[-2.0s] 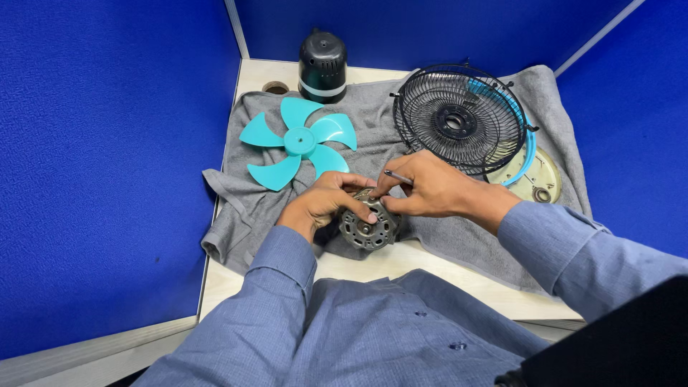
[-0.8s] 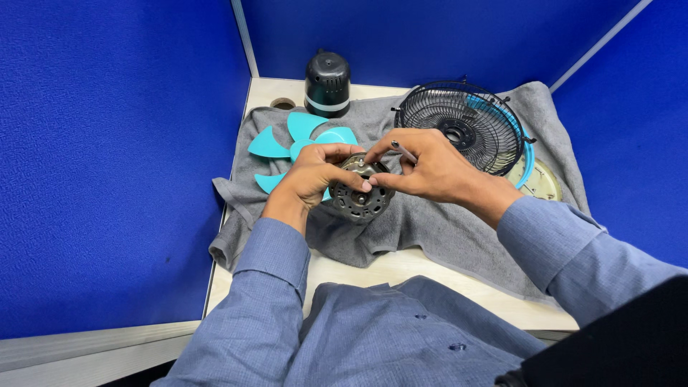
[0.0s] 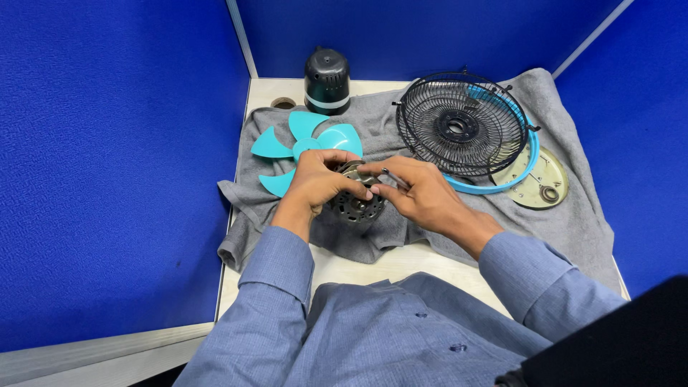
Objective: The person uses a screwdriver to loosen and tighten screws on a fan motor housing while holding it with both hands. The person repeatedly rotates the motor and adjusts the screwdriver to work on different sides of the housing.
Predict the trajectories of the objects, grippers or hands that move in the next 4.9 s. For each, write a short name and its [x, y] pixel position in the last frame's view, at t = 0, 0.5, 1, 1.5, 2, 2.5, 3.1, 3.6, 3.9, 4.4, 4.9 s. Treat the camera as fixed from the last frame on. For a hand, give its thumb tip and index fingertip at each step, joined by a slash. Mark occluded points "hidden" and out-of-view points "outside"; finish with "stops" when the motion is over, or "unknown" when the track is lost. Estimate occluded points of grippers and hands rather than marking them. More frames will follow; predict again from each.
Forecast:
black-handled screwdriver: [396, 180] [398, 181] [397, 182] [394, 188] [411, 201] [411, 205] [410, 206] [412, 207] [408, 215] [414, 209] [418, 209]
left hand: [364, 195]/[360, 168] [366, 193]/[356, 163] [367, 194]/[355, 163] [370, 191]/[355, 161] [374, 195]/[359, 165] [374, 199]/[360, 166] [375, 201]/[362, 171] [376, 204]/[364, 172] [372, 200]/[360, 171] [374, 203]/[362, 173] [377, 204]/[365, 173]
right hand: [372, 191]/[360, 166] [374, 188]/[365, 163] [373, 189]/[363, 161] [373, 188]/[365, 160] [371, 169]/[381, 180] [374, 175]/[381, 183] [375, 176]/[381, 185] [379, 177]/[383, 184] [371, 183]/[374, 191] [377, 179]/[381, 191] [383, 179]/[389, 193]

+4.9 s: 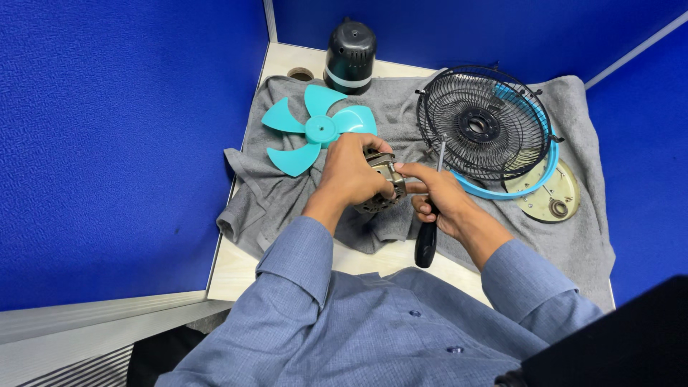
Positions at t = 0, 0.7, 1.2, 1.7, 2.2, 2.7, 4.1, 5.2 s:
metal fan motor: [382, 180] [384, 180] [386, 180] [387, 181] [389, 183] [395, 182] [398, 184] [387, 180]
left hand: [392, 194]/[383, 159] [394, 195]/[388, 161] [394, 196]/[392, 159] [395, 195]/[392, 159] [397, 197]/[395, 161] [401, 197]/[401, 159] [407, 201]/[406, 161] [395, 197]/[393, 160]
right hand: [402, 168]/[404, 184] [405, 171]/[404, 184] [405, 170]/[406, 180] [408, 171]/[405, 179] [407, 172]/[408, 184] [412, 171]/[408, 177] [418, 172]/[417, 180] [407, 170]/[408, 177]

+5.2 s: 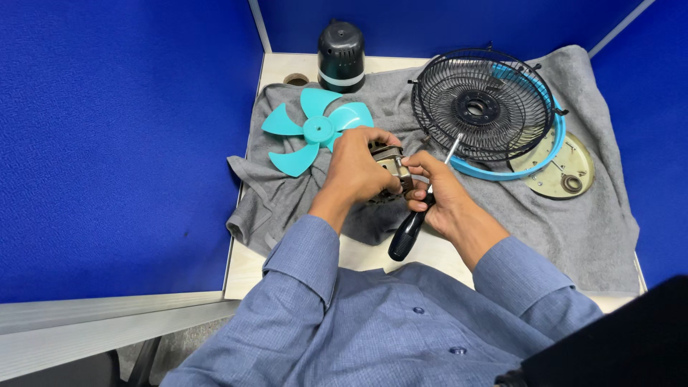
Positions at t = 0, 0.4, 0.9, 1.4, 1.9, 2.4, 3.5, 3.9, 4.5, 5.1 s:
metal fan motor: [389, 172] [390, 173] [388, 179] [387, 167] [387, 168] [385, 173] [395, 174] [398, 177] [401, 186] [412, 184]
black-handled screwdriver: [427, 199] [426, 202] [430, 199] [430, 187] [427, 183] [432, 187] [451, 212] [452, 194] [431, 169] [466, 188]
left hand: [398, 189]/[393, 151] [398, 184]/[394, 152] [393, 184]/[390, 158] [390, 172]/[390, 154] [400, 173]/[389, 153] [391, 176]/[388, 157] [403, 183]/[392, 147] [390, 190]/[385, 148] [390, 216]/[391, 164] [411, 201]/[395, 168]
right hand: [408, 160]/[411, 167] [403, 162]/[408, 172] [399, 171]/[413, 173] [400, 171]/[406, 174] [398, 170]/[405, 173] [397, 174]/[405, 175] [417, 204]/[428, 167] [412, 199]/[421, 153] [408, 211]/[407, 162] [419, 184]/[422, 159]

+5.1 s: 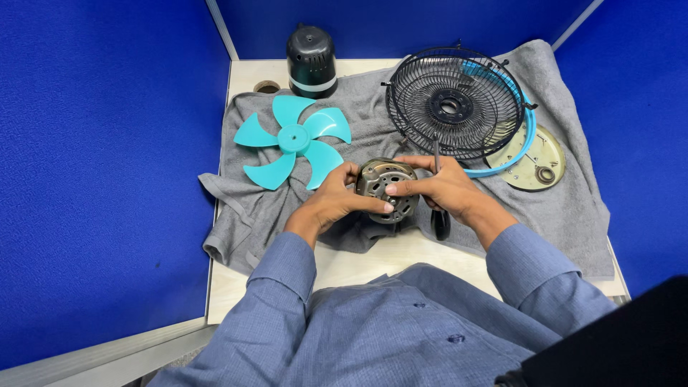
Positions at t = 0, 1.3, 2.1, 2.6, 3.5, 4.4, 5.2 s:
metal fan motor: [386, 191] [402, 178] [409, 180] [411, 186] [411, 185] [409, 185] [414, 180]
black-handled screwdriver: [439, 191] [533, 186] [541, 179] [475, 183] [467, 190] stops
left hand: [387, 209]/[368, 175] [401, 204]/[388, 161] [411, 210]/[407, 160] [409, 214]/[411, 165] [408, 214]/[410, 166] [407, 213]/[408, 165] [413, 208]/[406, 162]
right hand: [392, 192]/[394, 165] [509, 166]/[520, 164] [521, 155]/[527, 157] [441, 167]/[440, 166] [431, 179]/[428, 175] [428, 177]/[426, 178] [429, 199]/[426, 179]

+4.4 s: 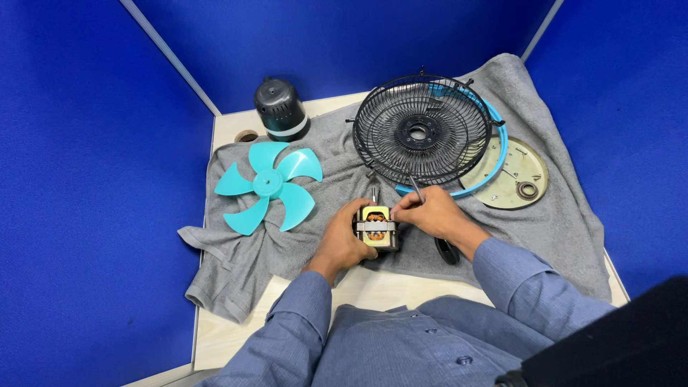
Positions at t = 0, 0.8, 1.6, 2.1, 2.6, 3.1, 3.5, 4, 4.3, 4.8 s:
metal fan motor: [376, 227] [380, 221] [383, 217] [381, 213] [379, 208] stops
black-handled screwdriver: [432, 220] [435, 222] [435, 216] [431, 217] [466, 220] [511, 210] [514, 208] [434, 221] [431, 221] [430, 225]
left hand: [377, 255]/[373, 207] [381, 250]/[370, 204] [396, 234]/[384, 203] [395, 231]/[380, 199] [394, 223]/[376, 194] stops
right hand: [398, 215]/[396, 216] [401, 237]/[395, 217] [401, 219]/[407, 215] [396, 213]/[399, 214] [437, 197]/[445, 199] [491, 191]/[505, 195] [494, 185]/[503, 188] [401, 209]/[400, 208] stops

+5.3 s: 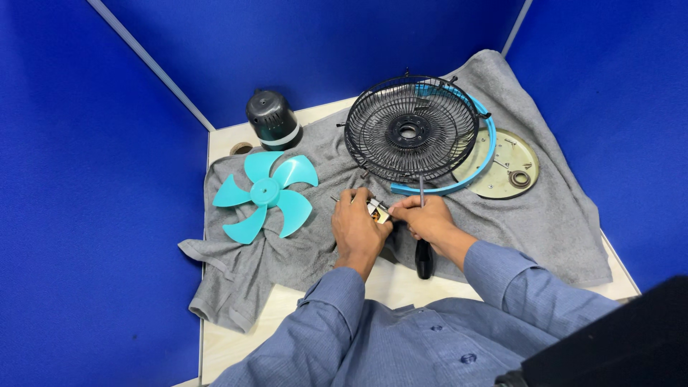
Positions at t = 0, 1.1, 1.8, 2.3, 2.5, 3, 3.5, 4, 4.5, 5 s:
right hand: [393, 210]/[393, 213] [393, 213]/[394, 210] [387, 211]/[386, 208] [387, 212]/[384, 208] [390, 212]/[388, 208] [396, 223]/[397, 217] stops

